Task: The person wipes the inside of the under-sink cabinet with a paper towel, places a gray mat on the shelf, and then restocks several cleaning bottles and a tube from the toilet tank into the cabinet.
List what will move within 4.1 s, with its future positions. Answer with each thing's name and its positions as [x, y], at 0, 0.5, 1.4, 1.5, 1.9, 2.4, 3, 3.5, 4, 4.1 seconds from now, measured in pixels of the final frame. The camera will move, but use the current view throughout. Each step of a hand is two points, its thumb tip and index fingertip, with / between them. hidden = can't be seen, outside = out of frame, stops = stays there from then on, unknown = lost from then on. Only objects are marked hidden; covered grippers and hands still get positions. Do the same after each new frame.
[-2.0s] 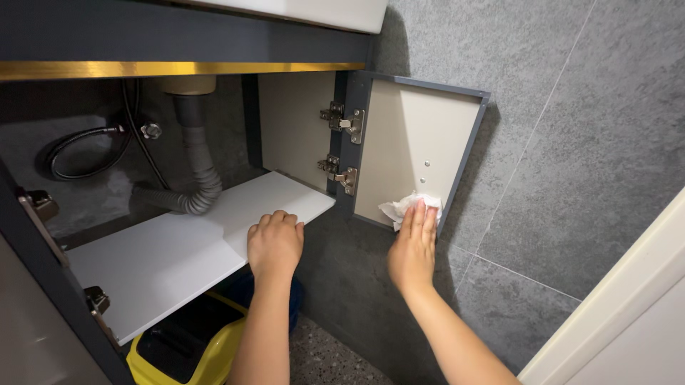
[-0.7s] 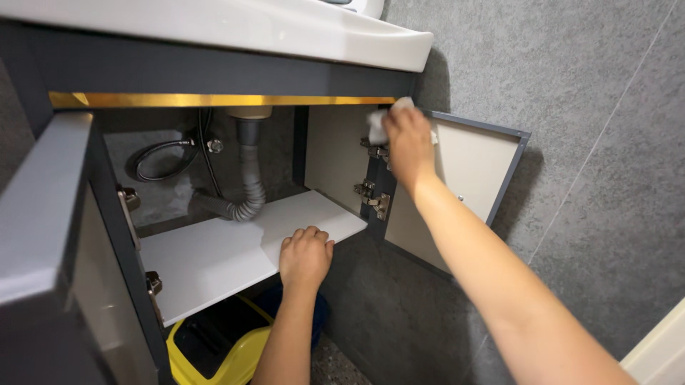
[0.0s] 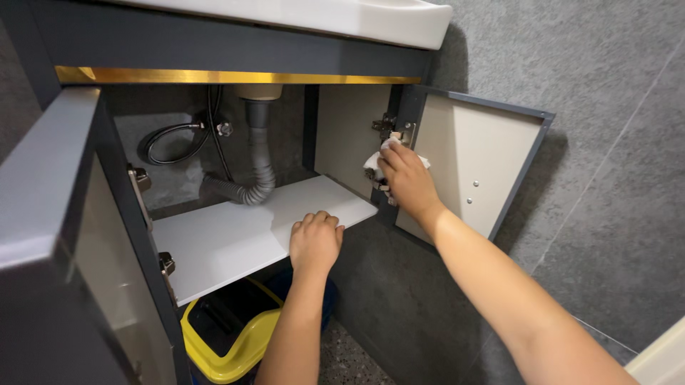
white paper towel: [387, 158] [391, 174] [434, 193] [490, 120] [437, 87] [445, 97] [501, 260] [507, 253] [350, 222] [283, 248]
left hand: [341, 227]/[334, 225] [346, 227]/[339, 226] [348, 229]/[340, 227] [348, 229]/[340, 226] [349, 227]/[342, 223] [482, 205]/[480, 188] [490, 214]/[503, 194] [477, 228]/[487, 205] [293, 275]/[288, 258] [270, 276]/[264, 257]
right hand: [388, 174]/[380, 160] [386, 190]/[379, 179] [449, 214]/[439, 200] [494, 159]/[488, 136] [463, 100]/[466, 101] [461, 94]/[461, 98] [491, 267]/[497, 248] [498, 265]/[506, 246] [328, 238]/[330, 233] [266, 283]/[267, 275]

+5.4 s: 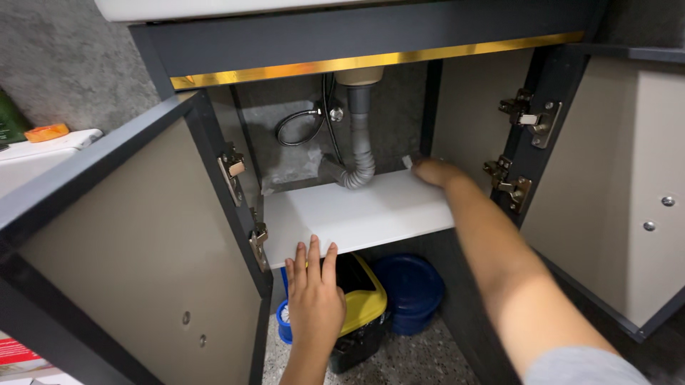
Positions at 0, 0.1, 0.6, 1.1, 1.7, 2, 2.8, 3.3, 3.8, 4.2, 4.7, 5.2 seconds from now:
white paper towel: [410, 163] [412, 168] [384, 174] [391, 184] [275, 180] [274, 173] [330, 206] [356, 207] [386, 209] [379, 228] [369, 253] hidden
left hand: [331, 285]/[330, 246] [331, 287]/[329, 247] [332, 288]/[328, 249] [326, 291]/[321, 250] [313, 319]/[307, 272] [310, 325]/[303, 278] [322, 294]/[313, 257] [312, 287]/[298, 252] [301, 280]/[284, 246] [311, 270]/[300, 240] [313, 273]/[304, 245] [314, 297]/[310, 256]
right hand: [414, 164]/[412, 161] [411, 180]/[407, 174] [382, 178]/[383, 171] [382, 196]/[390, 184] [278, 189]/[292, 175] [269, 183]/[281, 181] [349, 215]/[337, 210] [279, 204]/[273, 200] [407, 216]/[387, 214] [317, 275]/[311, 262] [390, 246]/[376, 233] [467, 220]/[461, 204]

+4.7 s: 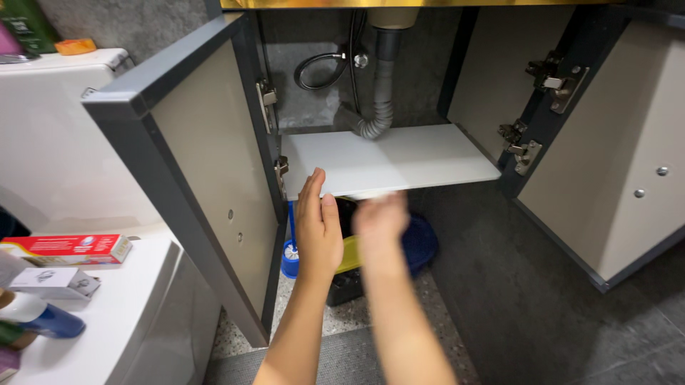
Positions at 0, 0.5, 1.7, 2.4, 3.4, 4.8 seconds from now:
white paper towel: [377, 194] hidden [375, 228] hidden hidden hidden
black and yellow trash bin swing lid: [348, 233] [348, 233] [348, 233] [346, 214] [327, 229] [327, 229]
left hand: [328, 196]/[321, 171] [325, 225]/[324, 187] [331, 227]/[332, 193] [311, 265]/[317, 231] outside outside
right hand: [397, 188]/[385, 175] [472, 171]/[468, 156] [383, 236]/[379, 216] [322, 240]/[321, 234] outside [460, 23]/[480, 20]

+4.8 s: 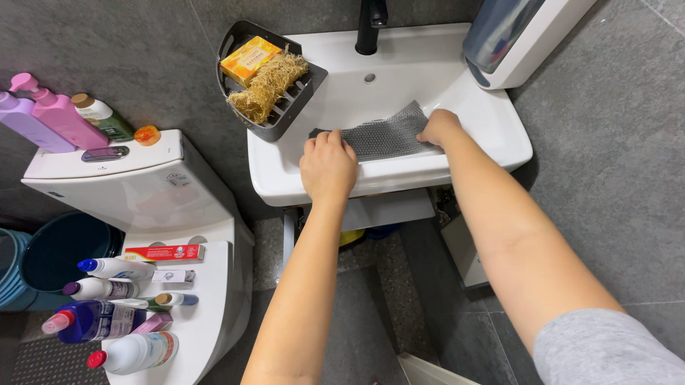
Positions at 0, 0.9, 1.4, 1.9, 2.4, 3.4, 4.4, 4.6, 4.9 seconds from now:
gray mesh mat: [380, 137] [471, 153] [402, 230] [390, 249] [386, 213] [386, 217] [388, 217] [389, 215] [380, 230]
left hand: [343, 143]/[338, 135] [366, 168]/[388, 165] [364, 218]/[371, 210] [364, 248]/[360, 243] [367, 221]/[346, 211] [383, 227]/[368, 213] [382, 232]/[370, 216] [382, 232]/[371, 216] [382, 241]/[369, 224]
right hand: [415, 141]/[430, 131] [505, 186]/[522, 158] [456, 254]/[461, 232] [433, 257]/[442, 244] [431, 207]/[443, 198] [413, 211]/[416, 204] [415, 207]/[418, 198] [416, 207]/[419, 198] [410, 215]/[414, 203]

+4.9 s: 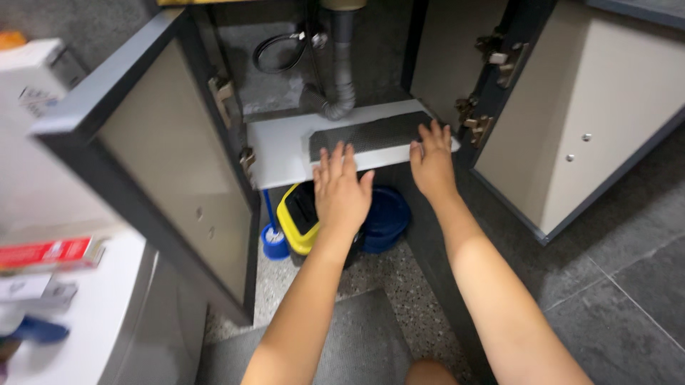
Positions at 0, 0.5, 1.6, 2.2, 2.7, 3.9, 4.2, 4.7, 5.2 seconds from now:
white bottle with red cap: outside outside outside outside [1, 281] [430, 65] [434, 65] [436, 68] [421, 58]
left hand: [372, 173]/[349, 144] [255, 286]/[228, 258] outside outside outside [384, 179]/[359, 149] [382, 181]/[357, 149] stops
right hand: [414, 143]/[420, 125] [274, 200]/[275, 184] outside outside outside/[118, 214] [403, 87]/[466, 57] [407, 86]/[468, 54] [412, 92]/[473, 51] [400, 78]/[453, 35]

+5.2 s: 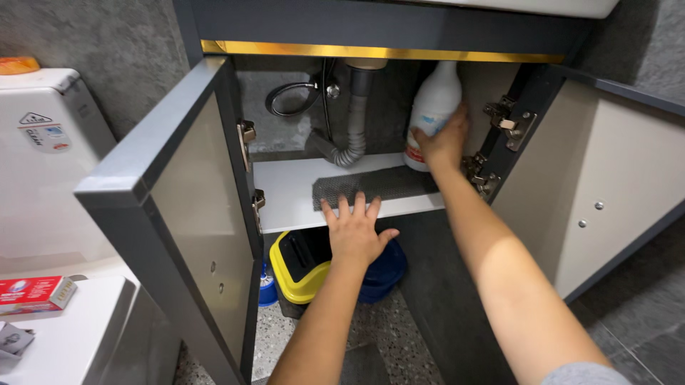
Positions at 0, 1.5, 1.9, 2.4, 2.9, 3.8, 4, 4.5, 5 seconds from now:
white bottle with red cap: [435, 115] [430, 118] [430, 114] [431, 114] [432, 116] [440, 121] [444, 124] [448, 125] [425, 215]
left hand: [396, 233]/[374, 197] [399, 235]/[375, 202] [391, 235]/[385, 209] [389, 237]/[384, 206] [389, 239]/[386, 204] [389, 232]/[377, 195] [388, 232]/[378, 193] [389, 233]/[382, 189] outside
right hand: [414, 132]/[467, 99] [416, 132]/[463, 101] [415, 131]/[459, 103] [414, 133]/[461, 105] [415, 137]/[465, 110] [421, 121]/[476, 84] [425, 125]/[480, 87] [424, 133]/[477, 93] [353, 249]/[389, 227]

